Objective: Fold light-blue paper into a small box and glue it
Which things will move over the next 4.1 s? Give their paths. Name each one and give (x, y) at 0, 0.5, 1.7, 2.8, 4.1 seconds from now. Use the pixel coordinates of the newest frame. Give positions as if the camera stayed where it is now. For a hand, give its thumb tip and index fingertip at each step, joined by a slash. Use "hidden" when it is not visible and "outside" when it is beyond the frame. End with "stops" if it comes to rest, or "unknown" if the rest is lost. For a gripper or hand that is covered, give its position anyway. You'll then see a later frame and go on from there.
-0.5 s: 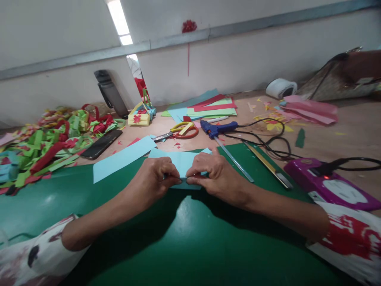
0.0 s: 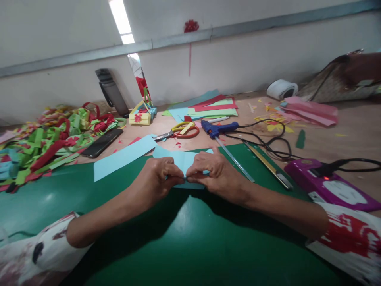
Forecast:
right hand: (189, 177)/(189, 184) (188, 181)/(187, 184) (192, 179)/(194, 186) (199, 179)/(207, 183) (207, 186)/(202, 188)

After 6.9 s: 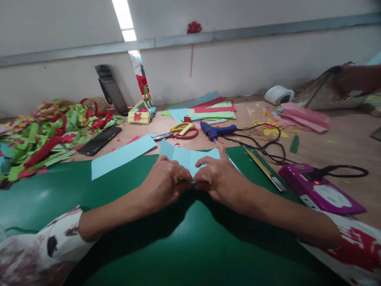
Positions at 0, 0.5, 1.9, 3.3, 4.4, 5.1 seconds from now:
left hand: (190, 185)/(192, 189) (183, 184)/(183, 189) (177, 181)/(185, 188) (181, 185)/(177, 191) (179, 185)/(172, 185) (192, 186)/(190, 188)
right hand: (201, 183)/(203, 193) (203, 185)/(202, 195) (198, 178)/(195, 184) (205, 184)/(211, 190) (203, 166)/(202, 173) (208, 191)/(210, 188)

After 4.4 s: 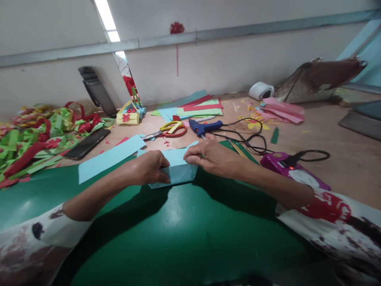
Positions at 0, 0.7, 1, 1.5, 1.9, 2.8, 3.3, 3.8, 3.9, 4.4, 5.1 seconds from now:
light-blue folded paper sheet: (175, 164) (183, 163) stops
left hand: (167, 181)/(160, 181) (180, 181)/(179, 183) (178, 182)/(179, 183) (178, 182)/(176, 185) (177, 183)/(178, 184) (186, 186)/(181, 188) (187, 188)/(182, 188) (184, 187)/(179, 187) (183, 186)/(179, 188) (185, 185)/(179, 187) (178, 181)/(179, 183)
right hand: (189, 161)/(188, 167) (195, 184)/(198, 181) (196, 186)/(199, 182) (198, 181)/(199, 182) (203, 178)/(201, 182) (203, 173)/(201, 179) (203, 175)/(198, 180) (206, 175)/(203, 181) (206, 174)/(203, 180) (194, 184)/(205, 183) (195, 183)/(202, 183)

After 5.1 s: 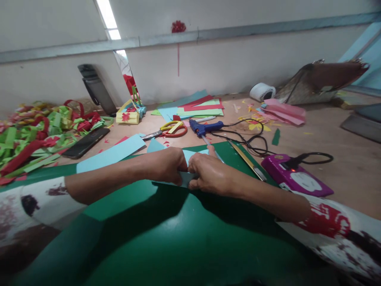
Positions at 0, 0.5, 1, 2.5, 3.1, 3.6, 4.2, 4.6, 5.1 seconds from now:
light-blue folded paper sheet: (185, 163) (182, 166) (178, 166) (177, 164) (177, 164) (177, 163) (177, 166) stops
left hand: (178, 182)/(179, 184) (174, 185)/(179, 185) (170, 188)/(174, 188) (176, 186)/(174, 186) (176, 184)/(174, 185) (176, 185)/(175, 185) (180, 174)/(178, 176) (179, 174)/(181, 177) (178, 176)/(179, 179)
right hand: (195, 184)/(202, 184) (191, 187)/(197, 185) (191, 187)/(194, 185) (188, 177)/(190, 181) (185, 174)/(189, 182) (188, 172)/(192, 178) (187, 172)/(192, 177) (184, 173)/(185, 178) (194, 171)/(195, 180)

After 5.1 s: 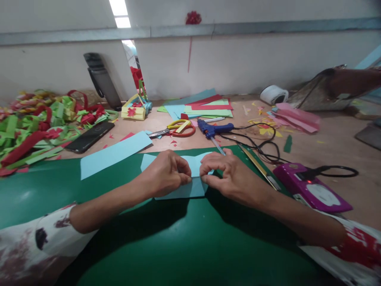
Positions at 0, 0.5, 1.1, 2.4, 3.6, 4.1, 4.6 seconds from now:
left hand: (189, 180)/(190, 184) (193, 179)/(192, 183) (185, 181)/(188, 185) (172, 197)/(173, 199) unknown
right hand: (206, 176)/(207, 186) (199, 179)/(200, 185) (202, 180)/(204, 188) (192, 197)/(189, 192) (186, 201)/(188, 197) (184, 206)/(185, 202) (184, 205)/(183, 206)

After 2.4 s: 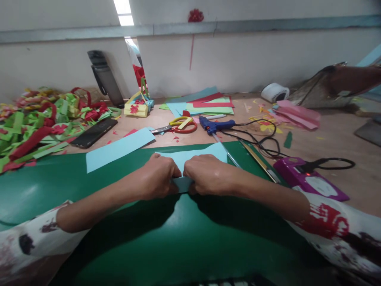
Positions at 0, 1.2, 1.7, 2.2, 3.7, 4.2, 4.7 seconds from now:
right hand: (195, 188)/(192, 185) (190, 192)/(191, 189) (188, 197)/(189, 193) (188, 195)/(187, 196) (181, 187)/(194, 183) (186, 185)/(197, 186) (186, 183)/(198, 189)

